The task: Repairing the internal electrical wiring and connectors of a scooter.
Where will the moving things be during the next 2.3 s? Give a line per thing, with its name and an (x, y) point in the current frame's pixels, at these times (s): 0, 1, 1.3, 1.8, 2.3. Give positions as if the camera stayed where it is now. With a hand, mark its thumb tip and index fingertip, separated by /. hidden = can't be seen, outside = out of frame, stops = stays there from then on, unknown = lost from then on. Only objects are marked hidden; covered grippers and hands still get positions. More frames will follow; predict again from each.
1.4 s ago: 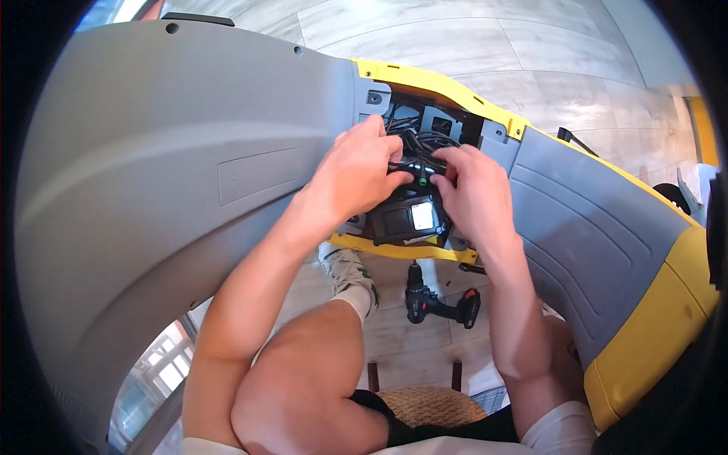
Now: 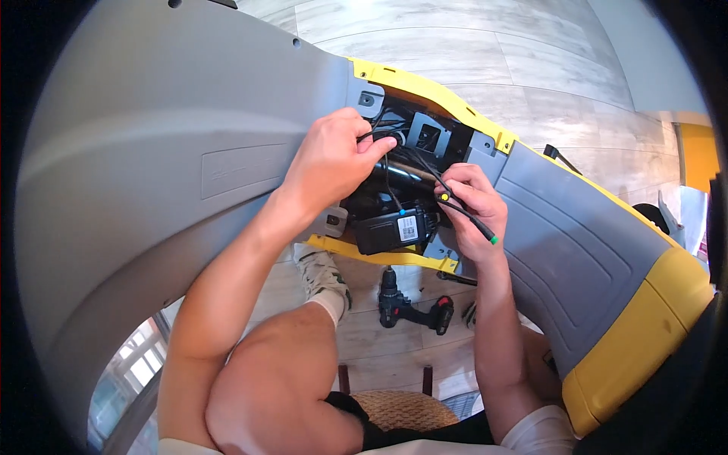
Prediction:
black electronic module with white label: (391, 231) (391, 231) (416, 208) (417, 205) (426, 205)
black cable bundle with green and yellow connectors: (432, 174) (439, 166) (476, 164) (479, 167) (482, 176)
left hand: (387, 143)/(353, 151) (392, 127)/(355, 139) (391, 132)/(353, 144) (384, 139)/(369, 127) (428, 231)/(429, 179)
right hand: (436, 202)/(440, 182) (438, 211)/(437, 212) (516, 169)/(516, 165) (532, 171)/(523, 167) (523, 173)/(520, 174)

